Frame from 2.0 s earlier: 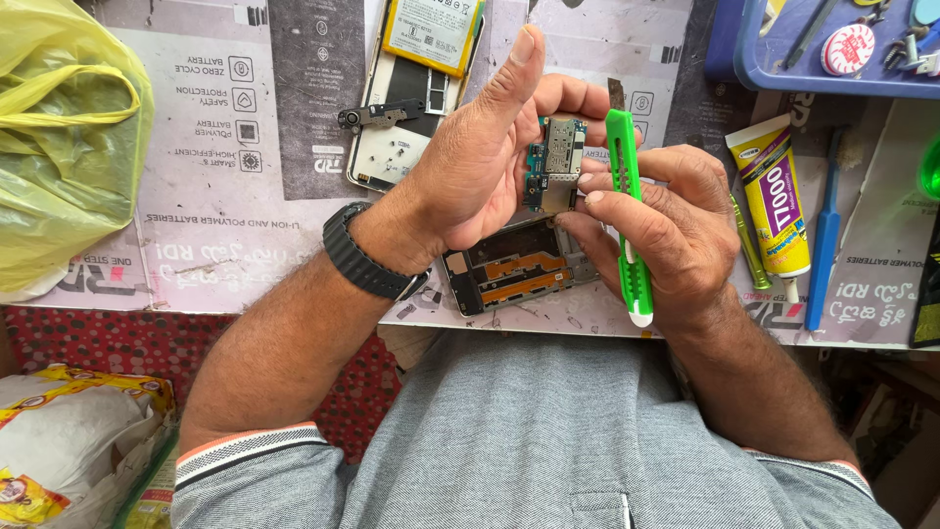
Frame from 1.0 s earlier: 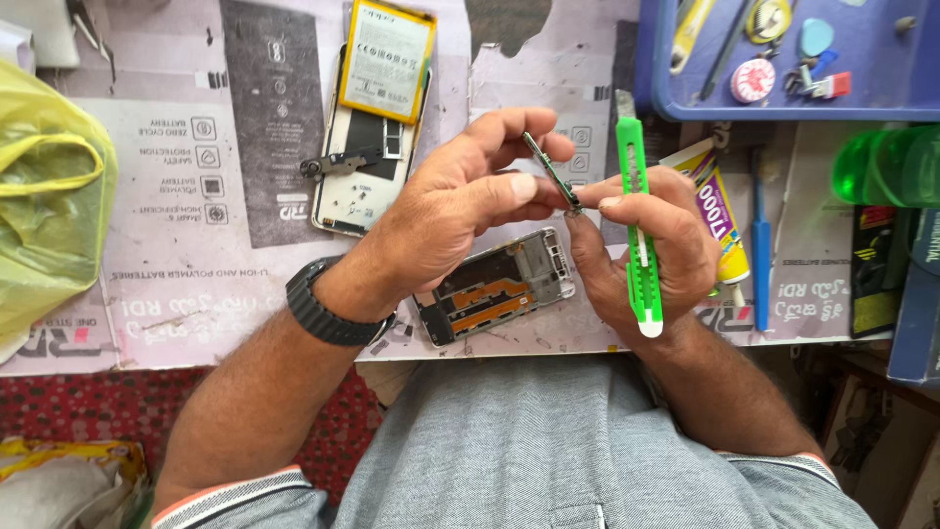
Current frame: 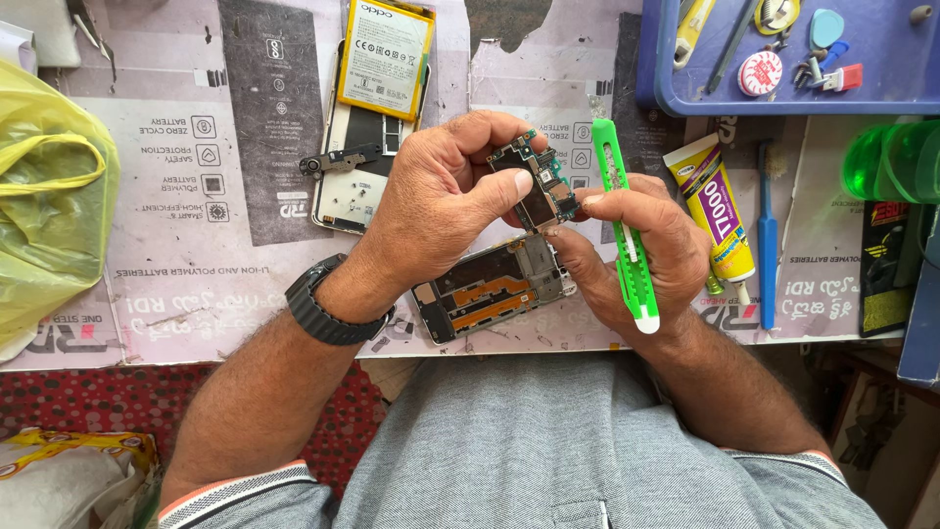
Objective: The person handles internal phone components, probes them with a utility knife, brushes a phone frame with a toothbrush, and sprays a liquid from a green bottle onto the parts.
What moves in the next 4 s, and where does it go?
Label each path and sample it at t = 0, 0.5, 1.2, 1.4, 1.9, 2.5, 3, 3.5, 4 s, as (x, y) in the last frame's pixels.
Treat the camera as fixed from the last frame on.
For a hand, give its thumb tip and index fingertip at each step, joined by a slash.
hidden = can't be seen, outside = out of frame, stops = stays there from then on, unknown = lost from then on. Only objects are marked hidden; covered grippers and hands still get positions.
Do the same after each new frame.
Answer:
green utility knife: (626, 220) (629, 227) (662, 212) (656, 209) (648, 208) (651, 208) (652, 209) (638, 219) (644, 238)
left hand: (526, 180)/(544, 142) (534, 172)/(540, 134) (524, 213)/(548, 147) (520, 216)/(544, 148) (519, 215)/(543, 148) (525, 225)/(547, 155) (526, 225)/(549, 161) (528, 226)/(541, 164) (533, 227)/(541, 155)
right hand: (545, 238)/(599, 204) (566, 211)/(609, 207) (552, 234)/(637, 195) (551, 237)/(636, 193) (548, 233)/(626, 196) (552, 239)/(626, 198) (555, 241)/(631, 200) (552, 253)/(616, 201) (561, 246)/(621, 227)

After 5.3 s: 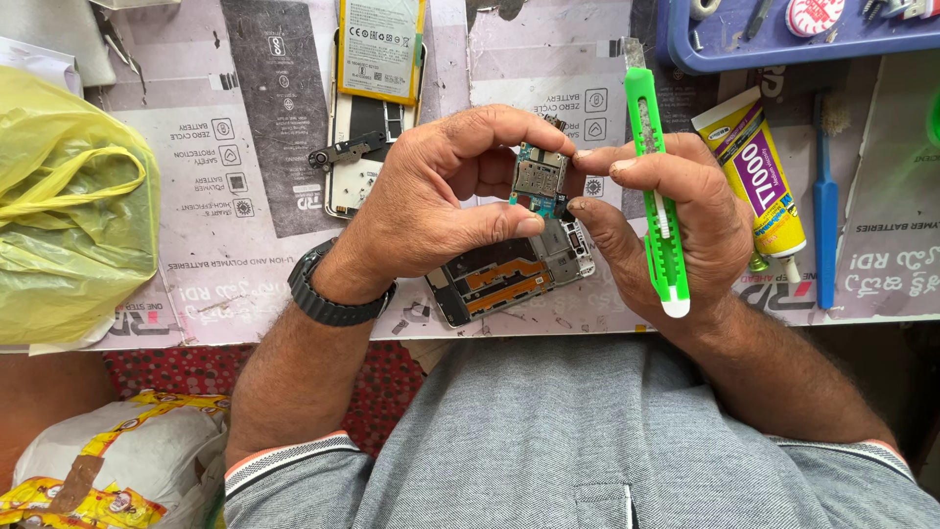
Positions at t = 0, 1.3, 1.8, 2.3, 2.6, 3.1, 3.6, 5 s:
green utility knife: (656, 187) (653, 208) (754, 254) (628, 198) (653, 208) (641, 236) (611, 245) (636, 222)
phone circuit board: (543, 179) (539, 174) (509, 157) (512, 169) (513, 160) (513, 157) (513, 152) (513, 149)
left hand: (539, 225)/(553, 151) (518, 184)/(543, 126) (488, 162)/(519, 129) (488, 167)/(515, 131) (487, 159)/(513, 124) (493, 155)/(511, 128) (494, 153)/(505, 127) (495, 151)/(503, 127)
right hand: (567, 212)/(623, 172) (591, 234)/(621, 183) (716, 207)/(746, 196) (592, 180)/(599, 157) (609, 180)/(623, 165) (593, 215)/(609, 195) (565, 223)/(586, 205) (592, 209)/(608, 189)

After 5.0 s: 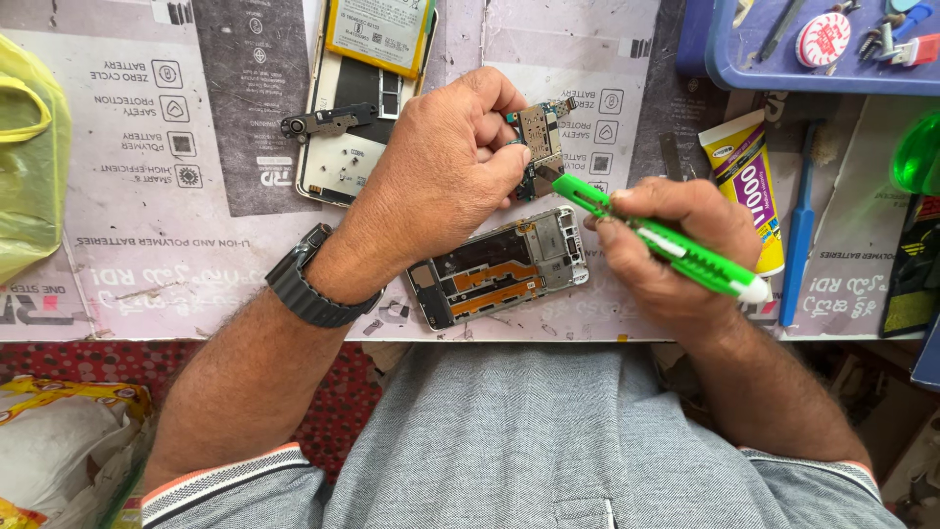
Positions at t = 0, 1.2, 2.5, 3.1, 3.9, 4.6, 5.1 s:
green utility knife: (655, 235) (619, 218) (657, 161) (613, 196) (560, 201) (666, 149) (754, 140)
phone circuit board: (536, 148) (544, 144) (547, 125) (530, 104) (526, 84) (523, 91) (522, 117)
small black phone component: hidden hidden hidden (551, 190) (584, 164) (612, 143) (597, 154)
left hand: (518, 148)/(526, 123) (524, 142)/(529, 129) (534, 128)/(523, 117) (511, 102)/(503, 96) (512, 86)/(502, 80) (502, 87)/(490, 83) (498, 98)/(502, 92)
right hand: (608, 217)/(631, 199) (555, 206)/(590, 187) (595, 136)/(635, 127) (548, 178)/(579, 180) (518, 206)/(522, 192) (618, 144)/(632, 141) (668, 114)/(710, 121)

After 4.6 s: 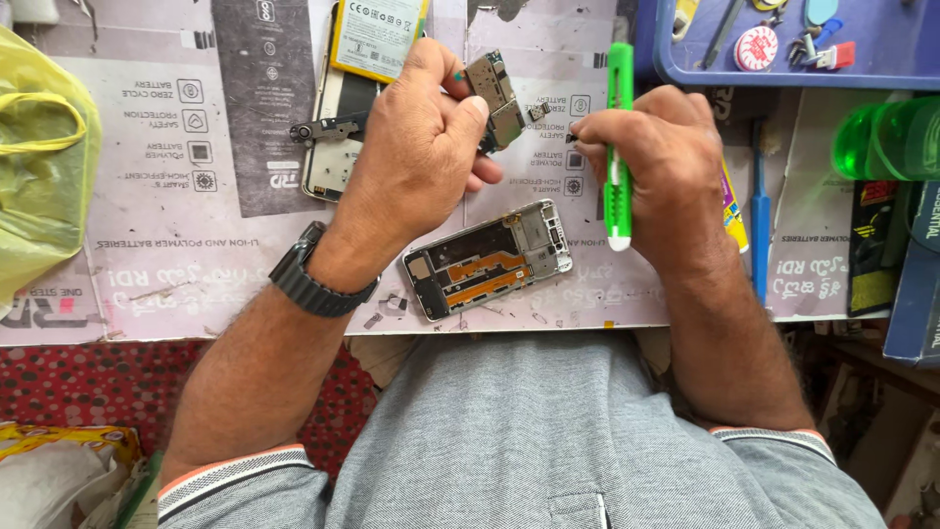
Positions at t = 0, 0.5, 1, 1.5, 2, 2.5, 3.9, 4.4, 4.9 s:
green utility knife: (618, 143) (684, 122) (635, 136) (642, 133) (644, 139) (616, 149) (624, 157) (628, 158) (640, 153)
phone circuit board: (493, 100) (494, 122) (502, 141) (543, 160) (544, 165) (525, 164) (530, 170) (535, 164) (544, 162)
left hand: (475, 97)/(465, 95) (473, 106)/(476, 102) (489, 128)/(500, 111) (515, 173)/(544, 124) (511, 203)/(539, 141) (512, 162)/(521, 137) (514, 173)/(529, 156) (520, 168)/(529, 155) (517, 174)/(535, 143)
right hand: (578, 143)/(589, 137) (614, 108)/(647, 110) (569, 145)/(604, 119) (571, 158)/(603, 126) (577, 159)/(602, 129) (553, 200)/(576, 141) (557, 186)/(582, 145) (557, 188)/(590, 140) (565, 173)/(602, 133)

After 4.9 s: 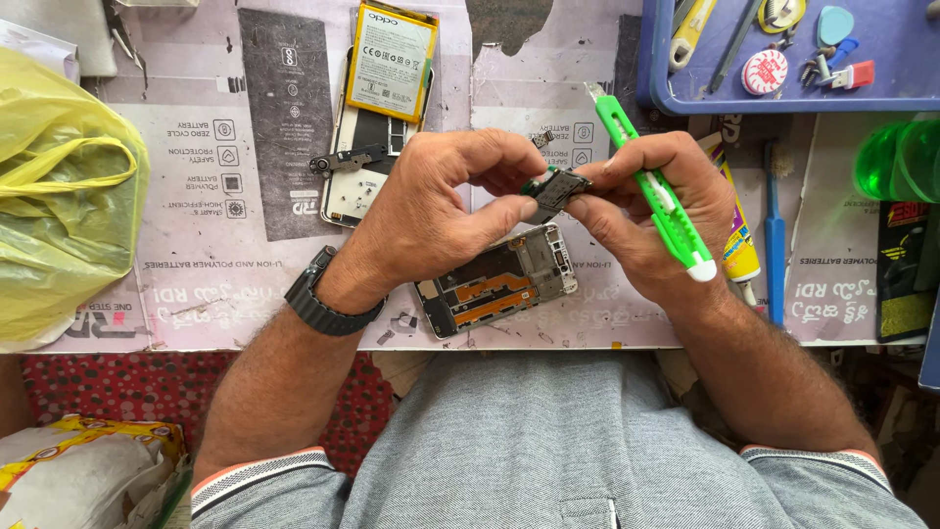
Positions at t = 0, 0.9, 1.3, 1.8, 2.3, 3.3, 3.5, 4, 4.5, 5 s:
green utility knife: (652, 185) (623, 210) (574, 222) (697, 156) (683, 157) (679, 155) (678, 155) (671, 170) (668, 180) (630, 232)
phone circuit board: (554, 194) (535, 187) (530, 180) (579, 139) (562, 154) (554, 152) (552, 152) (556, 145) (544, 148) (491, 174)
left hand: (526, 207)/(543, 177) (510, 185)/(513, 147) (514, 170)/(510, 141) (526, 162)/(523, 115) (517, 153)/(525, 135) (510, 150)/(521, 121) (510, 152)/(519, 120) (517, 123)/(518, 115) (518, 145)/(526, 131) (489, 166)/(492, 153)
right hand: (576, 203)/(613, 165) (553, 208)/(581, 195) (527, 221)/(545, 216) (619, 151)/(657, 139) (591, 186)/(659, 134) (584, 189)/(651, 137) (584, 190)/(648, 138) (571, 194)/(640, 158) (562, 196)/(637, 155) (572, 253)/(602, 224)

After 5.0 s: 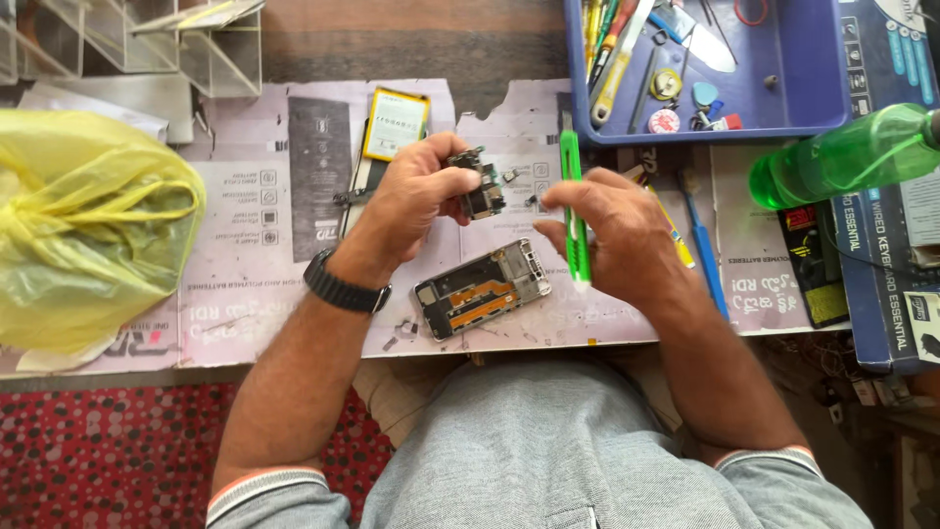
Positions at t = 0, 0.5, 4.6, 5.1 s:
green utility knife: (574, 206) (591, 233) (641, 280) (600, 253)
phone circuit board: (477, 182) (485, 202) (482, 224) (482, 224)
right hand: (539, 229)/(555, 200) (595, 239)/(577, 233) (615, 273)/(620, 250) (581, 244)/(588, 230)

